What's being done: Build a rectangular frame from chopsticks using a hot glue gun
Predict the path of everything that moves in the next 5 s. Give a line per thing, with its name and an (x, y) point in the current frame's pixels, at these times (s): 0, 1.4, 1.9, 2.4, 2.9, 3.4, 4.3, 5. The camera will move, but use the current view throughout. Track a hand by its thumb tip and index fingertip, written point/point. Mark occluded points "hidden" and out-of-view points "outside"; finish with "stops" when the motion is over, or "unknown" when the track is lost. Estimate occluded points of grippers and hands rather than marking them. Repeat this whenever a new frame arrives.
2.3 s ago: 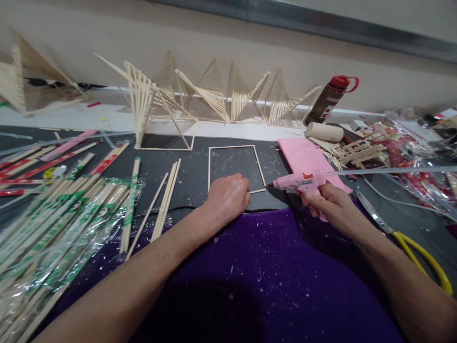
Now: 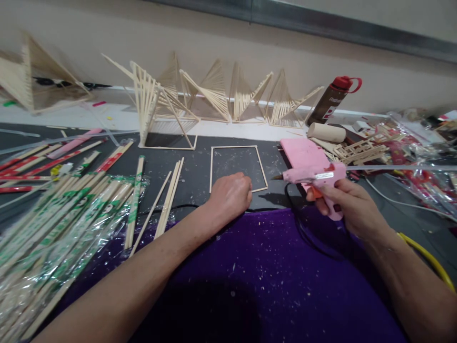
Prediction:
square chopstick frame: (237, 169) (254, 165) (251, 168) (243, 169) (243, 168) (240, 168) (241, 168) (234, 173)
left hand: (247, 190)/(245, 194) (252, 187)/(247, 190) (252, 190)/(247, 191) (249, 189)/(246, 191) (250, 189)/(244, 192) (249, 188)/(244, 191) (249, 188)/(246, 191) (223, 166)/(223, 167)
right hand: (321, 186)/(313, 195) (267, 173)/(260, 177) (270, 166)/(265, 168) (269, 173)/(266, 173) (266, 178)/(263, 178) (266, 179)/(263, 179) (269, 178)/(264, 180) (273, 170)/(269, 169)

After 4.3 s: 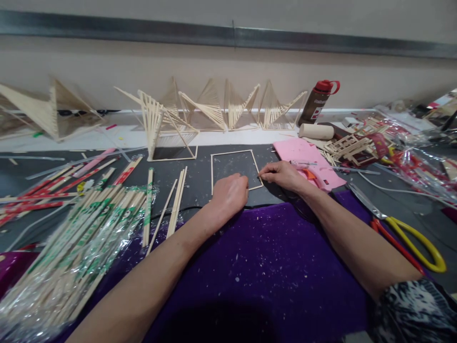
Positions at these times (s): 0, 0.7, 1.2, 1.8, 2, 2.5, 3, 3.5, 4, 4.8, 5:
left hand: (247, 188)/(244, 190) (221, 170)/(221, 171) (248, 178)/(248, 170) (271, 203)/(273, 208) (274, 202)/(272, 214) (145, 87)/(173, 85) (277, 223)/(276, 225) (267, 185)/(270, 191) (258, 190)/(261, 190) (242, 175)/(244, 177) (243, 174)/(245, 176)
right hand: (264, 177)/(260, 180) (266, 169)/(262, 169) (269, 152)/(266, 150) (242, 158)/(234, 155) (246, 164)/(239, 163) (254, 228)/(248, 232) (277, 196)/(274, 198) (280, 198)/(261, 207) (278, 181)/(275, 181) (275, 119)/(275, 121) (276, 108)/(275, 111)

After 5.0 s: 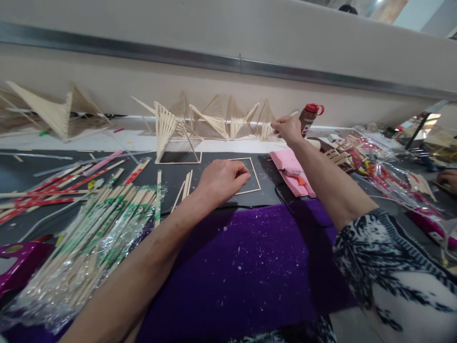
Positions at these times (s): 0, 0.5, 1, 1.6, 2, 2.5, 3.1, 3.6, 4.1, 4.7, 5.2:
pink hot glue gun: (298, 174) (298, 174) (298, 174) (307, 174) (319, 155) (263, 168) (241, 177) (238, 183) (235, 185) stops
left hand: (247, 175)/(249, 178) (248, 176)/(249, 179) (249, 176)/(249, 179) (250, 178)/(249, 181) (249, 178)/(249, 181) (220, 185)/(221, 187) (204, 202)/(211, 196) (205, 204)/(210, 189) (204, 204)/(210, 190) (204, 205)/(210, 190) (204, 197)/(214, 192)
right hand: (273, 124)/(272, 126) (272, 117)/(272, 121) (285, 145)/(282, 148) (310, 181)/(315, 184) (322, 166)/(318, 167) (261, 182)/(257, 186) (244, 184)/(248, 196) (244, 189)/(252, 200) (244, 192)/(254, 203) stops

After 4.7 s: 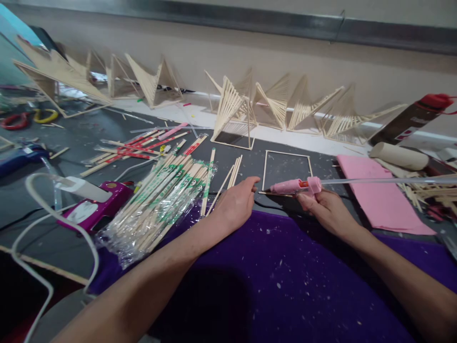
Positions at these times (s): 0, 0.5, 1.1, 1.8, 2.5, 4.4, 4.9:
pink hot glue gun: (298, 187) (298, 187) (299, 187) (298, 189) (299, 187) (388, 191) (384, 190)
left hand: (251, 194)/(260, 180) (254, 185)/(264, 184) (260, 180)/(267, 183) (265, 182)/(266, 183) stops
right hand: (300, 197)/(310, 214) (300, 197)/(309, 212) (300, 196)/(308, 211) (300, 199)/(306, 213) (300, 198)/(305, 211) (387, 193)/(405, 206) (278, 196)/(275, 195)

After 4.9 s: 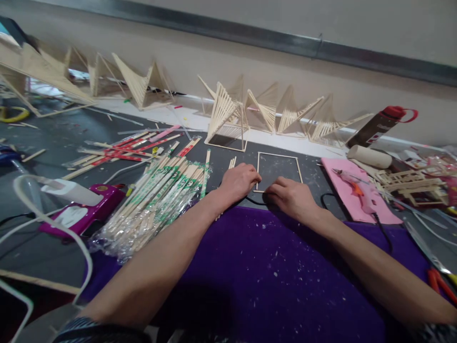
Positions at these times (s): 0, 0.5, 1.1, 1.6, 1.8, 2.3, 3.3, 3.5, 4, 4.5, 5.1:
right hand: (270, 194)/(268, 193) (273, 191)/(273, 193) (273, 189)/(272, 192) (272, 188)/(273, 192) (272, 190)/(272, 193) (312, 175)/(305, 176) (285, 191)/(282, 193) (286, 191)/(283, 192) (282, 190)/(281, 192) (281, 189)/(279, 192) (321, 180)/(312, 181)

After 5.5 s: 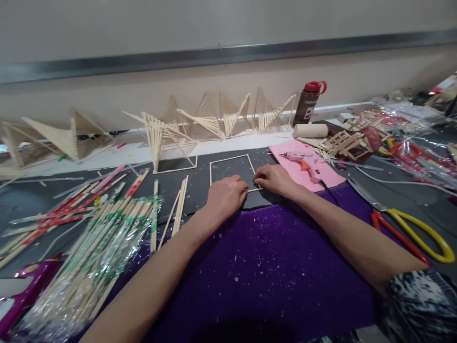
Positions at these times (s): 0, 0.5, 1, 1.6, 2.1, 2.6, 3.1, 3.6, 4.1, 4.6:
pink hot glue gun: (305, 161) (305, 161) (305, 161) (305, 161) (305, 161) (305, 161) (305, 161) (305, 161) (303, 160) (321, 129)
left hand: (247, 191)/(247, 192) (248, 190)/(246, 194) (247, 188)/(244, 192) (247, 189)/(244, 193) (210, 178)/(212, 178) (229, 185)/(231, 185) (241, 192)/(239, 194) stops
right hand: (257, 180)/(255, 180) (260, 180)/(257, 180) (261, 180)/(258, 180) (260, 180)/(258, 180) (264, 183)/(261, 179) (268, 186)/(263, 184) (268, 184)/(263, 186) (309, 156)/(313, 158) (306, 165)/(311, 171) (321, 144)/(328, 141)

